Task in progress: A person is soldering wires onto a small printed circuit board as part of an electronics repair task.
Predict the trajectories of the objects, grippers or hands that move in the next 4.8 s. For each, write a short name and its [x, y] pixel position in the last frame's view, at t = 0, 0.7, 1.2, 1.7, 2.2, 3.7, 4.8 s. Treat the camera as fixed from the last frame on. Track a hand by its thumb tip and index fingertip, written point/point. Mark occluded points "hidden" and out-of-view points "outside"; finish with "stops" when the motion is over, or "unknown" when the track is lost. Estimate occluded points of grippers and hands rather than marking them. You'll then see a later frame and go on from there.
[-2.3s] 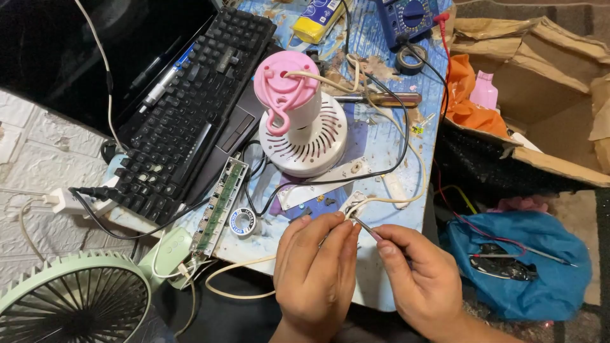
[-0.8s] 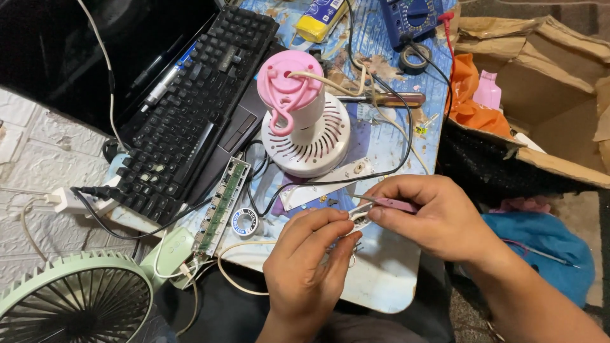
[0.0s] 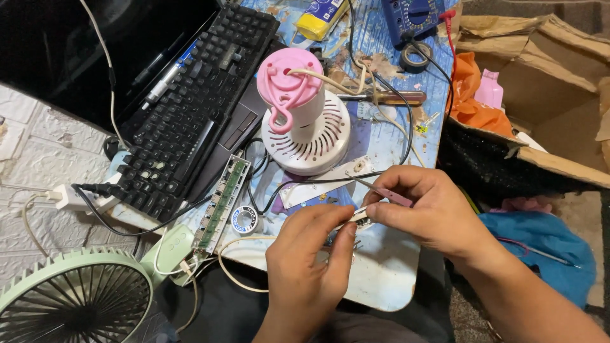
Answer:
white inline switch on cream power cord: [359, 217] [357, 224] [353, 224] [350, 222] [351, 221] [352, 216] [353, 201]
pink-handled metal tweezers: [383, 191] [372, 204] [368, 204] [367, 207] [371, 209] [371, 206] [383, 188]
left hand: [349, 225]/[350, 209] [345, 221]/[352, 210] [341, 220]/[348, 210] [336, 220]/[343, 209] [335, 219]/[341, 207] [334, 214]/[342, 201] [338, 208]/[346, 196]

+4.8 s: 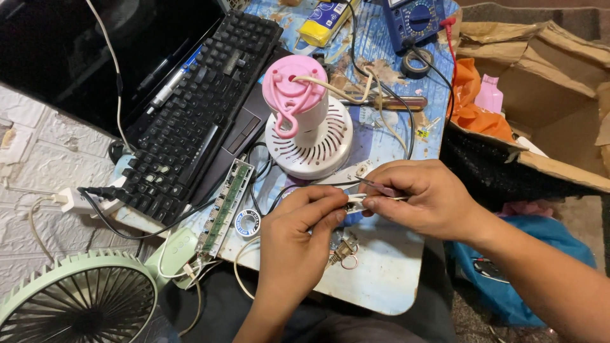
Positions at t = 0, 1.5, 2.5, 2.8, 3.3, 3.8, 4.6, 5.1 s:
white inline switch on cream power cord: [355, 203] [352, 206] [354, 203] [353, 203] [351, 204] [353, 203] [345, 192] [341, 191]
pink-handled metal tweezers: [384, 190] [395, 178] [403, 175] [401, 174] [400, 175] [396, 173] [408, 183] [371, 219]
left hand: [340, 209]/[348, 198] [342, 209]/[347, 192] [332, 218]/[336, 212] [330, 219]/[334, 219] [337, 215]/[329, 203] [340, 207]/[348, 194] [332, 198]/[339, 181] [332, 198]/[338, 176]
right hand: [366, 204]/[365, 202] [364, 198]/[372, 195] [369, 192]/[380, 191] [369, 193]/[378, 191] [366, 195]/[379, 193] [364, 192]/[374, 190] [406, 154]/[385, 137] [368, 229]/[362, 202]

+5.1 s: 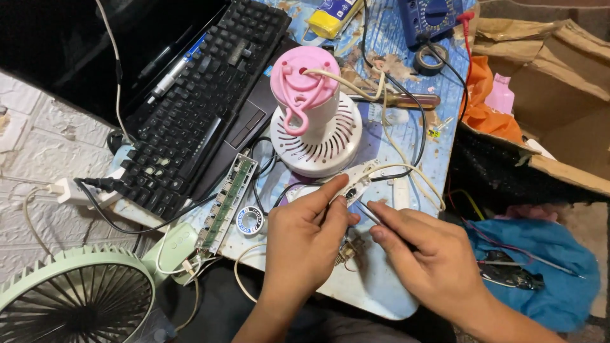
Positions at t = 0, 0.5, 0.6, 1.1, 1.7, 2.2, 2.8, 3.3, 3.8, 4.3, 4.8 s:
white inline switch on cream power cord: [351, 193] [352, 193] [352, 193] [353, 193] [354, 194] [350, 195] [347, 202] [364, 173] [314, 161] [307, 164] [306, 166]
pink-handled metal tweezers: [381, 224] [376, 222] [376, 222] [376, 222] [369, 214] [364, 215] [391, 209] [412, 204] [362, 185] [354, 186] [355, 189]
left hand: [341, 200]/[347, 177] [342, 205]/[346, 179] [342, 205]/[347, 180] [342, 205]/[348, 182] [343, 206]/[347, 180] [337, 205]/[353, 184] [341, 205]/[361, 195] [355, 183]/[366, 153] [304, 177]/[309, 146] [300, 178]/[301, 148] [301, 181]/[295, 149]
right hand: [378, 234]/[371, 206] [372, 231]/[364, 205] [371, 230]/[364, 206] [372, 230]/[364, 205] [377, 223]/[371, 202] [371, 228]/[369, 209] [414, 216]/[398, 208] [410, 214]/[410, 194] [370, 199]/[361, 185] [362, 199]/[356, 184] [362, 197]/[351, 188]

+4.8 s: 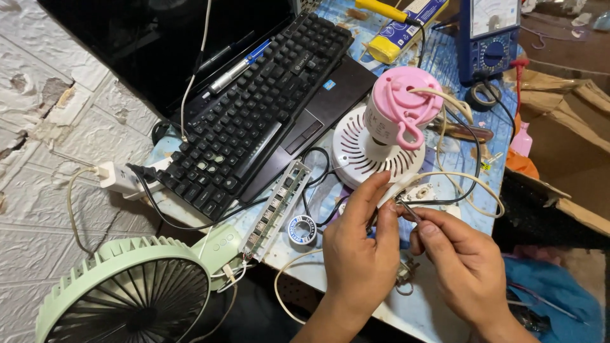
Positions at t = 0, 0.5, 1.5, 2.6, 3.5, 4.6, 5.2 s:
pink-handled metal tweezers: [417, 218] [416, 219] [417, 217] [414, 218] [409, 218] [410, 220] [428, 227]
left hand: [388, 206]/[384, 175] [391, 209]/[388, 180] [394, 213]/[391, 181] [392, 209]/[390, 182] [390, 211]/[388, 181] [391, 212]/[389, 183] [389, 217]/[388, 190]

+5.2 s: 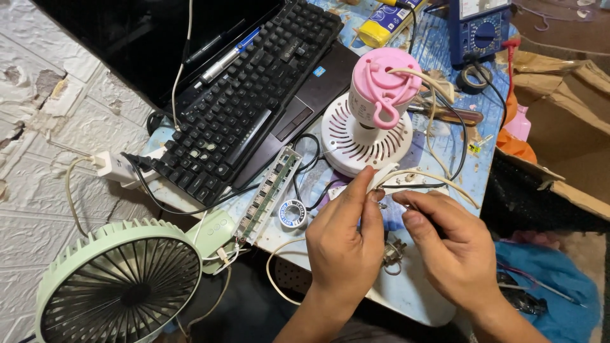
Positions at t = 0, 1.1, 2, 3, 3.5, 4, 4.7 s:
white inline switch on cream power cord: [381, 180] [391, 189] [390, 187] [392, 190] [394, 193] [397, 194] [402, 197]
left hand: [370, 197]/[369, 171] [377, 202]/[374, 175] [377, 201]/[378, 175] [382, 202]/[385, 181] [383, 205]/[387, 183] [386, 206]/[390, 183] [385, 215]/[399, 198]
right hand: [409, 214]/[398, 198] [404, 200]/[396, 204] [401, 200]/[393, 204] [411, 213]/[407, 195] [406, 212]/[409, 198] [410, 212]/[410, 201] [424, 212]/[413, 203]

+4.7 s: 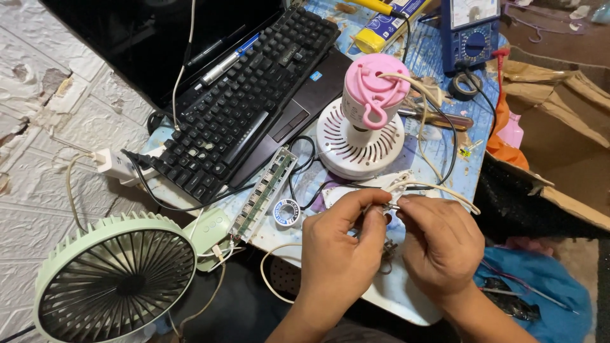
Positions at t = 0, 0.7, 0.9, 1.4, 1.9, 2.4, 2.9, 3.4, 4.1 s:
white inline switch on cream power cord: [391, 195] [383, 183] [384, 183] [383, 184] [382, 183] [381, 184] [364, 198] [375, 216] [388, 211]
pink-handled metal tweezers: [396, 208] [398, 250] [394, 223] [392, 218] [391, 218] [392, 220] [421, 232] [407, 241] [409, 241]
left hand: [374, 212]/[388, 196] [374, 204]/[370, 181] [374, 204]/[371, 179] [373, 203]/[373, 180] [372, 203]/[373, 181] [370, 203]/[371, 181] [359, 206]/[364, 186] [363, 219]/[371, 208] [369, 214]/[388, 202]
right hand: [413, 211]/[402, 202] [391, 236]/[384, 227] [401, 224]/[388, 221] [397, 221]/[386, 218] [395, 222]/[385, 216] [396, 224]/[386, 217] [418, 243]/[411, 222] [412, 250]/[406, 239] [406, 205]/[408, 202]

